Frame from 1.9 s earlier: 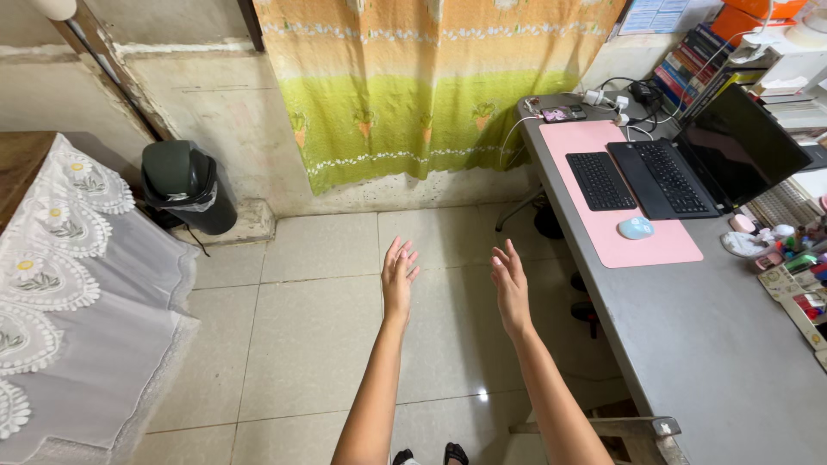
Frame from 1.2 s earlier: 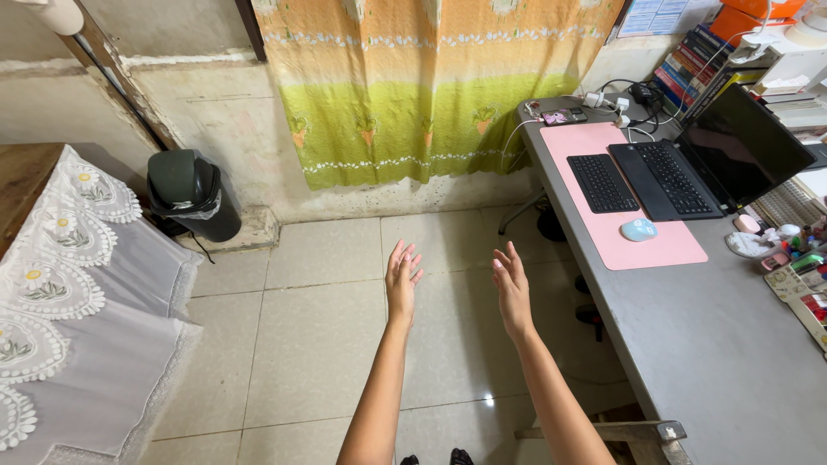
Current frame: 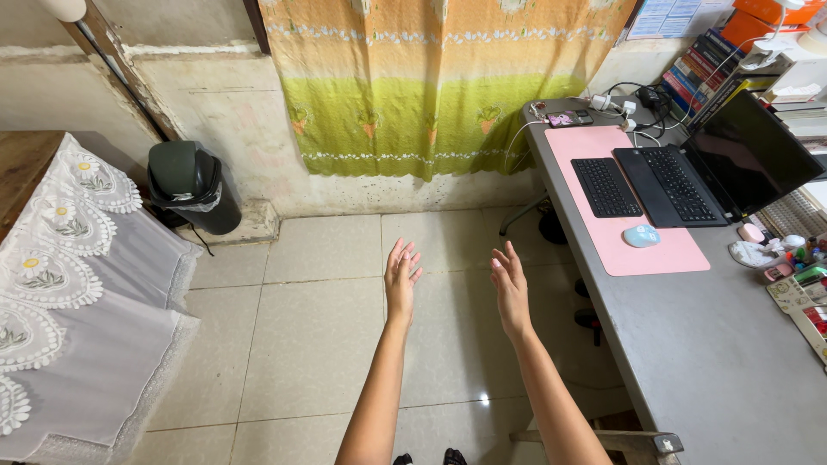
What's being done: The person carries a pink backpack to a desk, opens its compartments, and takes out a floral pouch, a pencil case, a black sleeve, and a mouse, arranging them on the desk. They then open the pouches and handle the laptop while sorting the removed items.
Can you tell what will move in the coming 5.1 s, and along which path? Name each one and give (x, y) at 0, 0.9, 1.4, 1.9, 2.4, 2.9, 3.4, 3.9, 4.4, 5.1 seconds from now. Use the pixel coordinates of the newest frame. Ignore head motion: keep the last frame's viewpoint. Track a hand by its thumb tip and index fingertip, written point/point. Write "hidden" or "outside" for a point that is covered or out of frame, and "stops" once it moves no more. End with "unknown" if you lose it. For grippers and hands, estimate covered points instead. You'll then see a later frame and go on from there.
left hand: (405, 254)/(402, 239) (317, 285)/(306, 271) (185, 368)/(171, 360) (50, 383)/(34, 384) outside outside outside unknown
right hand: (498, 264)/(509, 242) (413, 265)/(418, 242) (283, 299)/(287, 275) (134, 290)/(137, 270) outside outside outside unknown

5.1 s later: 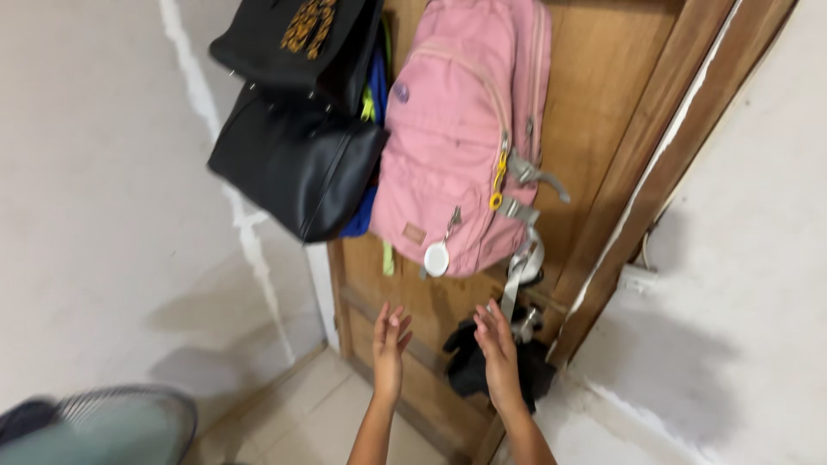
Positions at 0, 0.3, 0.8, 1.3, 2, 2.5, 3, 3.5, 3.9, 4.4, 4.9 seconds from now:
pink backpack: (459, 139) (459, 139) (623, 108) (654, 159) (633, 193) (636, 165) (637, 258) (604, 350) outside outside outside
left hand: (392, 319)/(386, 303) (385, 290)/(379, 273) (495, 85)/(470, 28) (628, 30)/outside (599, 10)/outside outside outside (566, 71)/(594, 4) (601, 318)/(634, 219) outside outside
right hand: (485, 327)/(492, 303) (488, 309)/(504, 285) (655, 186)/(779, 153) (729, 94)/outside (769, 67)/(817, 65) outside outside (734, 384)/outside outside unknown

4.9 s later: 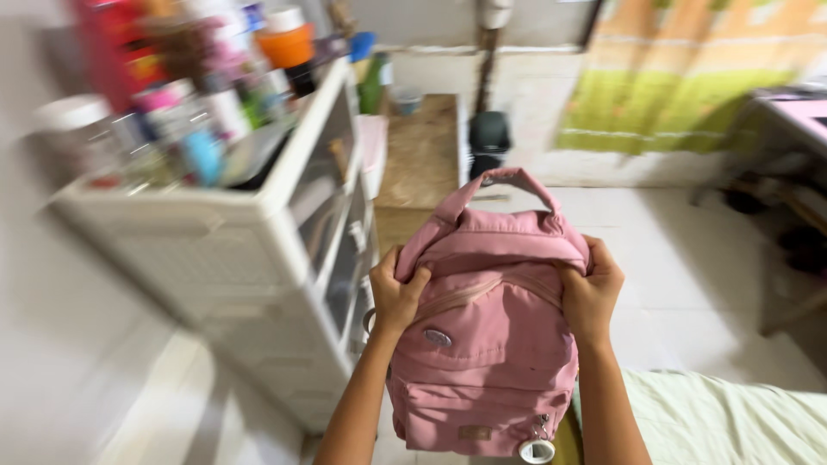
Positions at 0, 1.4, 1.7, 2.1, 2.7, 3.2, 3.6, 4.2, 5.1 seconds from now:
pink backpack: (487, 329) (656, 180) (685, 157) (726, 132) outside outside outside outside outside
left hand: (427, 264)/(419, 258) (647, 133)/(639, 134) (681, 118)/(672, 118) (729, 98)/(726, 96) outside outside outside outside outside
right hand: (562, 260)/(565, 240) (740, 169)/(756, 155) (768, 150)/(786, 137) (806, 131)/(825, 122) outside outside outside outside outside

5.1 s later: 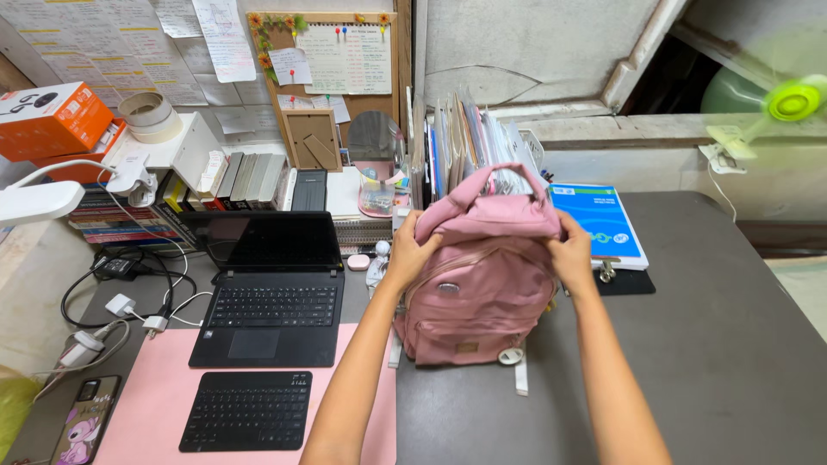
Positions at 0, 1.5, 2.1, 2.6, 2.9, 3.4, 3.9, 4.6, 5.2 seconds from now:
pink backpack: (478, 282) (454, 268) (440, 275) (424, 284) (425, 286) (420, 289) (439, 284) (446, 300) (469, 313)
left hand: (442, 233)/(431, 215) (479, 227)/(478, 220) (451, 248)/(446, 230) (505, 271)/(510, 258) (497, 283)/(506, 273) (493, 284)/(498, 274) (466, 240)/(458, 237) (450, 248)/(441, 247) (465, 276)/(460, 282)
right hand: (539, 231)/(543, 207) (518, 299)/(521, 289) (509, 256)/(506, 252) (514, 266)/(507, 262) (513, 277)/(502, 267) (506, 282)/(502, 278) (519, 285)/(518, 279) (517, 270)/(516, 262) (485, 273)/(483, 263)

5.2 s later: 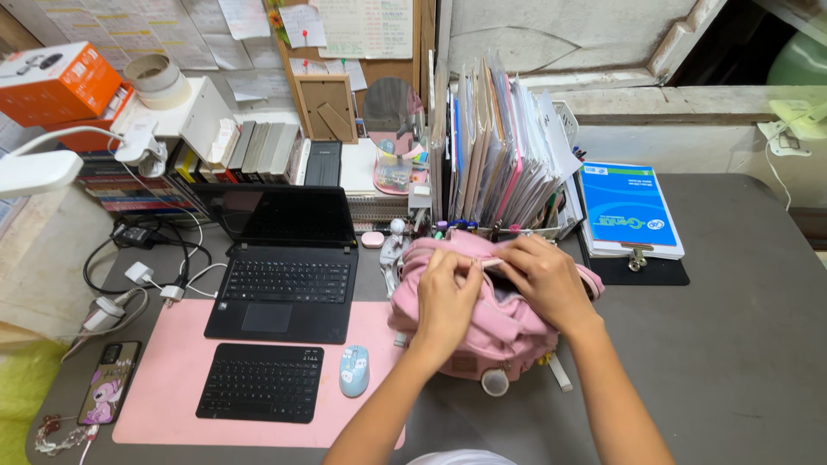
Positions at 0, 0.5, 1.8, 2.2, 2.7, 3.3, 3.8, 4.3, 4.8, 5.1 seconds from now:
pink backpack: (481, 307) (485, 308) (507, 346) (497, 329) (489, 301) (493, 266) (488, 255) (490, 256) (468, 251) (463, 252)
left hand: (478, 267)/(472, 272) (410, 257)/(408, 263) (411, 286)/(410, 292) (474, 444)/(494, 403) (428, 306)/(416, 299) (461, 176)/(450, 176) (443, 174)/(432, 170) (451, 175)/(430, 158) (469, 231)/(474, 221) (501, 279)/(520, 267)
right hand: (500, 264)/(498, 254) (517, 255)/(518, 247) (482, 241)/(475, 230) (476, 204)/(475, 198) (555, 230)/(553, 216) (519, 150)/(516, 132) (528, 217)/(546, 199) (556, 219)/(553, 214) (520, 259)/(538, 240) (520, 288)/(522, 276)

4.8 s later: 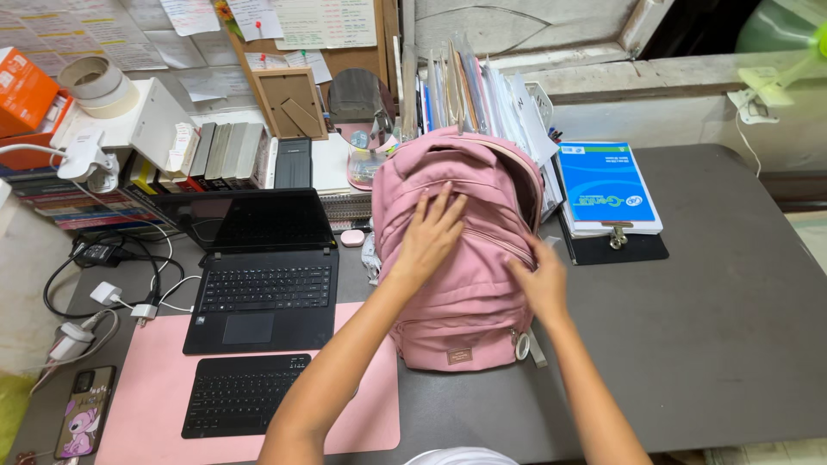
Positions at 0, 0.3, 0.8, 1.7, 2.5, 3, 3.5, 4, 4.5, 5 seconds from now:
pink backpack: (455, 252) (450, 253) (444, 256) (428, 258) (431, 263) (432, 259) (434, 259) (444, 262) (451, 260) (470, 263)
left hand: (455, 231)/(459, 220) (490, 279)/(508, 267) (471, 289)/(475, 283) (456, 296)/(449, 284) (507, 263)/(500, 264) (520, 269)/(516, 261) (520, 269)/(519, 264) (498, 239)/(495, 231) (462, 223)/(453, 221) (435, 236)/(427, 229)
right hand: (508, 258)/(525, 236) (510, 285)/(511, 273) (522, 283)/(504, 268) (509, 275)/(507, 273) (512, 289)/(509, 285) (526, 276)/(521, 276) (519, 279)/(520, 268) (525, 288)/(527, 270) (511, 262)/(514, 264) (480, 279)/(482, 256)

